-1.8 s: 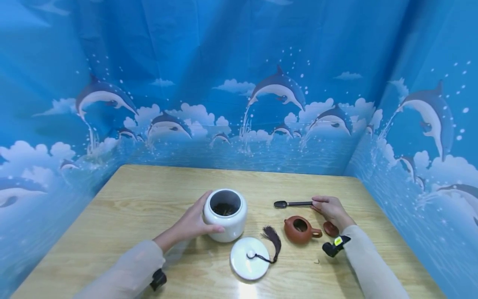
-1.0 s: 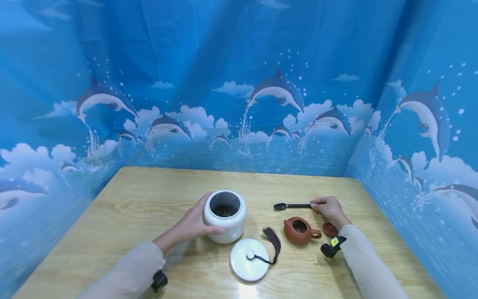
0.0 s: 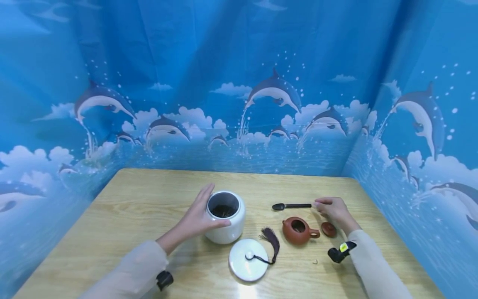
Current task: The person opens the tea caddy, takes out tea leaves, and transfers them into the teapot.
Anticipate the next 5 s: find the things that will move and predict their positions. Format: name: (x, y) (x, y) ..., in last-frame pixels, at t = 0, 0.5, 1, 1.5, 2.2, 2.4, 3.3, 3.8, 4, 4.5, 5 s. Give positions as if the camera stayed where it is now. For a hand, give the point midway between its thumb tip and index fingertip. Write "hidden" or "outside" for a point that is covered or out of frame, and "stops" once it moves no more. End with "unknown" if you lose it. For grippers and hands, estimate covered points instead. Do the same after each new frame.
red clay teapot lid: (329, 229) (329, 229) (329, 229) (329, 229) (328, 229) (328, 228) (328, 228) (324, 219) (318, 216) (305, 217) (298, 223)
left hand: (221, 202) (248, 198) (279, 206) (293, 217) (296, 225) stops
right hand: (316, 204) (327, 207) (332, 214) (332, 223) (330, 226) (329, 226) (329, 228) (324, 217) (318, 214) (306, 215) (300, 221)

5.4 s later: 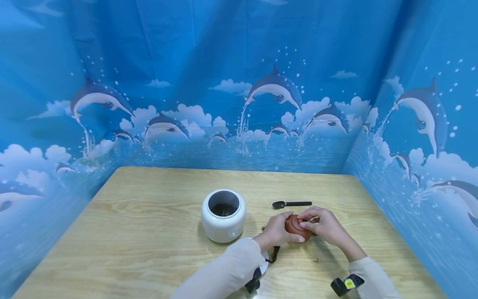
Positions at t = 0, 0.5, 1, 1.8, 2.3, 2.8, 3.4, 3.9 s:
white tea caddy lid with tassel: (264, 262) (264, 262) (264, 262) (264, 262) (264, 262) (264, 262) (245, 262) (246, 263)
left hand: (298, 225) (298, 225) (295, 218) (262, 183) (233, 183) (217, 196) (215, 208) (215, 208)
right hand: (298, 221) (298, 221) (299, 217) (284, 218) (263, 233) (250, 247) (245, 256) (244, 258)

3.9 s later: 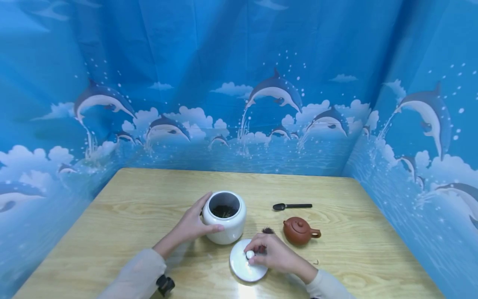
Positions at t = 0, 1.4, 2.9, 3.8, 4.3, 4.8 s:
white tea caddy lid with tassel: (249, 260) (253, 239) (237, 201) (223, 201) stops
right hand: (245, 259) (254, 234) (236, 195) (221, 196) stops

